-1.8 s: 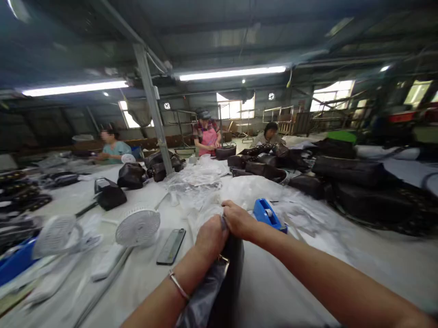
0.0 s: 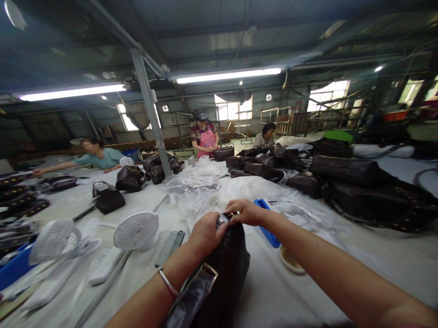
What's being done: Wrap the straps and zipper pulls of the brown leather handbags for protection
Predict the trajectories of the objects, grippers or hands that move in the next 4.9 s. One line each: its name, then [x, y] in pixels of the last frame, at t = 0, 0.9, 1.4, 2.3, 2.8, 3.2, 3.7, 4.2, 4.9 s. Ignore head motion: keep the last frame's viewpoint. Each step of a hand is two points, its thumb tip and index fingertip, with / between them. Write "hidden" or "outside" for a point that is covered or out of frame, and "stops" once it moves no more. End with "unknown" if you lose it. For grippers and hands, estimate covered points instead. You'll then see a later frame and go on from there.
brown leather handbag with plastic-wrapped studded strap: [218, 273] [216, 278] [217, 281] [216, 276] [216, 281] [218, 283] [209, 279] stops
left hand: [225, 224]/[222, 220] [222, 228]/[222, 225] [222, 229]/[221, 213] [218, 238]/[213, 216] [220, 239]/[216, 217] [223, 240]/[219, 215] [216, 232]/[217, 222] [216, 230]/[218, 222] [216, 231]/[209, 216]
right hand: [228, 225]/[222, 218] [227, 222]/[225, 225] [226, 222]/[227, 224] [227, 211]/[226, 216] [221, 220]/[221, 223] [223, 220]/[222, 220] [227, 216]/[226, 221] [224, 218]/[223, 223] [230, 218]/[227, 219]

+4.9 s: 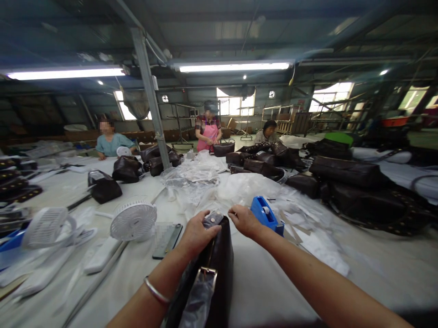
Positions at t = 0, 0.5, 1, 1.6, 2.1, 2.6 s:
brown leather handbag with plastic-wrapped studded strap: [207, 273] [208, 274] [204, 285] [196, 295] [194, 306] outside
left hand: [218, 227]/[210, 212] [220, 226]/[216, 212] [219, 230]/[210, 210] [142, 301]/[147, 294] outside [73, 261]/[69, 267]
right hand: [231, 214]/[228, 215] [217, 222]/[210, 213] [216, 224]/[208, 209] [227, 212]/[219, 206] [230, 211]/[226, 206] [200, 230]/[198, 200]

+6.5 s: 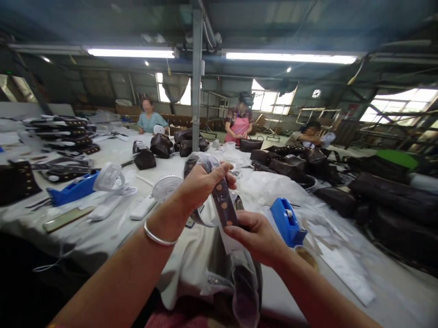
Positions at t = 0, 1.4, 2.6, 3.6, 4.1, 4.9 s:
brown leather handbag with plastic-wrapped studded strap: [234, 264] [230, 252] [221, 259] stops
left hand: [231, 165]/[232, 172] [217, 210]/[213, 220] unknown
right hand: [226, 227]/[232, 238] [226, 231]/[219, 237] [213, 229]/[212, 234] [206, 241]/[206, 242] [208, 251]/[206, 258] [203, 250]/[206, 258]

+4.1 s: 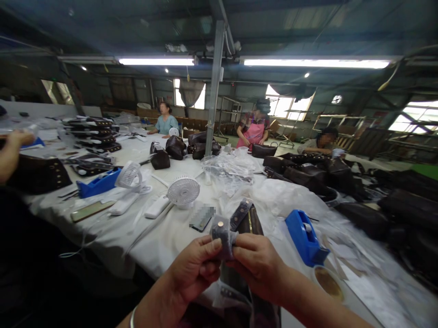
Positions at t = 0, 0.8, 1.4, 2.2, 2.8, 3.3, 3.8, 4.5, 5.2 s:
brown leather handbag with plastic-wrapped studded strap: [246, 272] [247, 272] [243, 275] [244, 274] [253, 263] [252, 250] [251, 246] [253, 272] [256, 282]
left hand: [219, 243]/[222, 248] [215, 260]/[223, 262] [226, 271]/[232, 275] [233, 262]/[236, 266] [244, 221]/[242, 228] [243, 229]/[241, 236] [244, 213]/[242, 222] [254, 271]/[249, 293] [255, 276]/[252, 269]
right hand: [230, 262]/[227, 268] [226, 261]/[228, 270] [226, 247]/[234, 265] [236, 257]/[233, 262] [245, 241]/[240, 244] [244, 223]/[243, 226] [245, 225]/[240, 227] [241, 224]/[243, 228] [246, 238]/[247, 244]

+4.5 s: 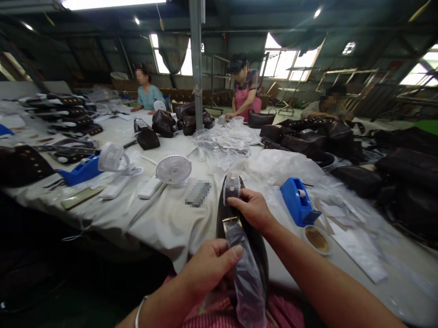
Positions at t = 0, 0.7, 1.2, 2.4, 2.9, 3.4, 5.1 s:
brown leather handbag with plastic-wrapped studded strap: [241, 246] [242, 259] [245, 258] [247, 259] [239, 254] [236, 253] [235, 256]
left hand: [241, 247]/[237, 265] [239, 257]/[239, 246] [252, 230]/[250, 230] [231, 243]/[234, 248] [234, 253]/[244, 248] [234, 250]/[228, 245] [243, 248]/[244, 251]
right hand: [230, 200]/[232, 203] [232, 216]/[234, 221] [235, 218]/[236, 221] [241, 213]/[241, 218] [235, 245]/[243, 249] [238, 243]/[242, 250] [241, 231]/[243, 240]

